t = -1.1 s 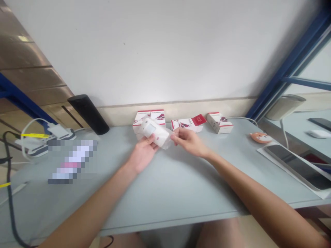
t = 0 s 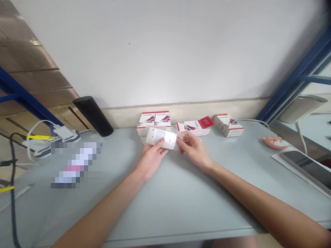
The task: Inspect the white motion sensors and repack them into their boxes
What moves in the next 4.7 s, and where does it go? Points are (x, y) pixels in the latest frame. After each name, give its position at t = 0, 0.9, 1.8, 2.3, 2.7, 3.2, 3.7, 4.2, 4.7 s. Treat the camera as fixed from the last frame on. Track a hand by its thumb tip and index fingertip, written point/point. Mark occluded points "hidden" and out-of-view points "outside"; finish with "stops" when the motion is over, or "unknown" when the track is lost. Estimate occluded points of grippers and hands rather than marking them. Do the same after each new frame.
white motion sensor in clear bag: (161, 138) (175, 146) (174, 144) (164, 141) (173, 142) (236, 107) (205, 105) (181, 124) (182, 122)
red and white sensor box: (193, 127) (193, 127) (193, 127) (193, 127) (193, 127) (199, 128) (178, 149) (169, 157) (167, 156)
left hand: (166, 138)/(162, 128) (173, 158)/(176, 139) (170, 150)/(176, 135) (154, 131)/(162, 138) (173, 124)/(174, 132) (216, 131)/(209, 119) (189, 130)/(183, 121) (168, 133)/(175, 137) (167, 132)/(175, 138)
right hand: (177, 139)/(179, 140) (186, 139)/(192, 138) (183, 142)/(186, 144) (176, 146)/(183, 147) (176, 157)/(171, 130) (229, 107)/(243, 99) (198, 125)/(209, 99) (183, 139)/(187, 123) (183, 139)/(190, 129)

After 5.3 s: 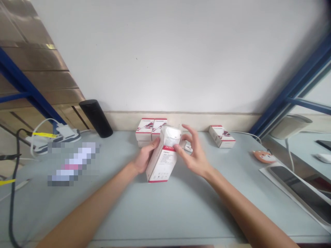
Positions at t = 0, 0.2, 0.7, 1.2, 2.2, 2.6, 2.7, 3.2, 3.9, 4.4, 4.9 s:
white motion sensor in clear bag: (171, 136) (170, 139) (167, 146) hidden hidden hidden hidden hidden hidden hidden hidden
red and white sensor box: (162, 161) (161, 158) (164, 154) (166, 154) (169, 153) (170, 154) (169, 154) (169, 153) (166, 154) (167, 152) (171, 151)
small white mounting bracket: (188, 147) (188, 147) (188, 147) (169, 147) hidden hidden hidden hidden (167, 146) hidden hidden
left hand: (160, 135)/(170, 142) (160, 138)/(168, 139) (157, 141)/(162, 130) (157, 148)/(166, 135) (160, 153)/(173, 141) (162, 153)/(174, 139) (161, 152)/(174, 140) (160, 152)/(171, 139) (155, 145)/(165, 134) (159, 149)/(171, 136) (162, 149)/(172, 138)
right hand: (176, 146)/(181, 129) (175, 150)/(170, 148) (189, 149)/(188, 145) (169, 153)/(172, 150) (173, 153)/(167, 157) (172, 153)/(176, 155) (172, 153)/(176, 155) (174, 152)/(171, 154) (186, 146)/(184, 146) (181, 141)/(185, 144) (185, 135)/(184, 134)

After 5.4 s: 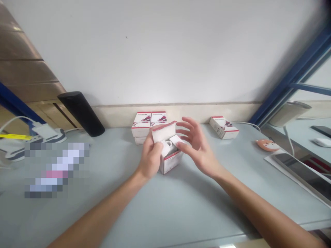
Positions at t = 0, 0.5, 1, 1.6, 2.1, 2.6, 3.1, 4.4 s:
red and white sensor box: (170, 152) (178, 159) (176, 159) (160, 138) (142, 115) (138, 114) stops
red and white sensor box: (224, 127) (224, 127) (224, 127) (224, 127) (224, 127) (224, 127) (200, 127) (191, 155)
left hand: (166, 142)/(169, 126) (161, 141)/(169, 134) (172, 145)/(172, 139) (142, 128)/(141, 122) (125, 124)/(131, 122) (128, 122)/(123, 117) (180, 161)/(193, 156) (176, 159)/(196, 163)
right hand: (178, 143)/(182, 120) (184, 140)/(179, 135) (182, 139)/(179, 142) (167, 154)/(171, 132) (134, 128)/(131, 117) (165, 134)/(157, 121) (199, 131)/(200, 124) (204, 129)/(195, 145)

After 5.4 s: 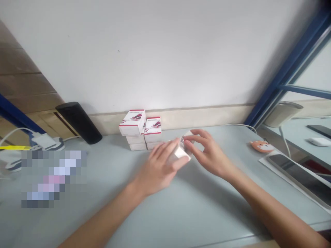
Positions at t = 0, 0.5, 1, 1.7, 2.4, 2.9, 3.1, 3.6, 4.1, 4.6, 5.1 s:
red and white sensor box: (179, 152) (178, 153) (184, 148) (181, 141) stops
white motion sensor: hidden hidden (219, 129) (184, 155) (188, 161) (185, 164) (182, 164) (179, 161) (180, 160) (184, 168) (183, 170)
clear plastic bag: hidden hidden (219, 129) (184, 153) (193, 149) (181, 128) hidden hidden hidden hidden hidden
left hand: (174, 164)/(186, 160) (171, 169)/(191, 164) (180, 159)/(197, 156) (182, 151)/(189, 152) (182, 151)/(194, 155) (182, 152)/(192, 157) (178, 151)/(191, 155) (174, 156)/(186, 154) (175, 156)/(186, 153) (180, 162)/(191, 165) (182, 162)/(193, 169)
right hand: (187, 144)/(182, 142) (185, 148)/(181, 145) (228, 117)/(224, 120) (184, 144)/(189, 141) (195, 133)/(198, 138) (186, 107)/(190, 114) (186, 115)/(187, 118) (184, 138)/(186, 145) (189, 131)/(196, 143) (231, 108)/(225, 117) (250, 107)/(244, 119)

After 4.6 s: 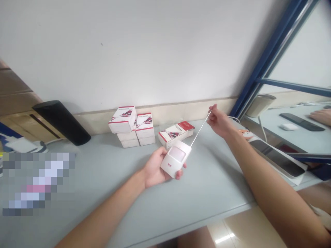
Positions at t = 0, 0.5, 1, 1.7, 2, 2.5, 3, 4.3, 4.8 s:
white motion sensor: (176, 159) (176, 162) (176, 158) (173, 152) (174, 155) (174, 155) (164, 150) stops
clear plastic bag: hidden hidden hidden hidden hidden hidden hidden (185, 106) (183, 126)
left hand: (172, 154)/(182, 156) (174, 154)/(184, 159) (170, 153)/(183, 154) (167, 149)/(177, 145) (169, 150)/(179, 143) (168, 150)/(176, 143) (159, 144)/(166, 140) stops
right hand: (215, 101)/(211, 110) (232, 99)/(228, 111) (210, 116)/(212, 107) (212, 108)/(210, 104) (209, 108)/(211, 103) (203, 113)/(206, 108) (175, 134)/(173, 136) (193, 112)/(193, 109) (192, 115)/(188, 115)

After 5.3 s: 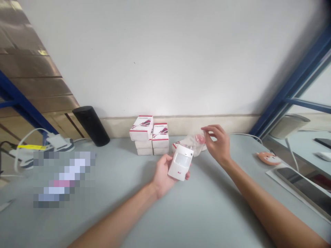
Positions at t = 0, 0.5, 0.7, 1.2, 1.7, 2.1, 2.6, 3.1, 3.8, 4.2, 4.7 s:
white motion sensor: (181, 163) (180, 162) (177, 160) (170, 155) (170, 157) (169, 157) (171, 153) (184, 155) (185, 159) (187, 159) (184, 159)
clear plastic bag: (196, 140) (193, 140) (187, 137) (178, 134) (179, 137) (175, 136) (175, 133) (184, 146) (187, 154) (190, 156) (187, 152)
left hand: (175, 158)/(187, 157) (174, 157)/(186, 157) (171, 155)/(182, 153) (167, 153)/(171, 146) (169, 154)/(169, 144) (164, 150)/(167, 149) (170, 148)/(173, 147) (183, 164)/(182, 147) (190, 168)/(184, 153) (190, 170)/(183, 152) (187, 162)/(179, 148)
right hand: (207, 131)/(201, 130) (206, 134)/(202, 132) (206, 135)/(203, 128) (182, 149)/(178, 148) (178, 154)/(173, 147) (177, 159)/(171, 154) (178, 149)/(177, 146) (189, 165)/(190, 159) (190, 175)/(185, 165) (191, 174)/(186, 166) (195, 162)/(190, 158)

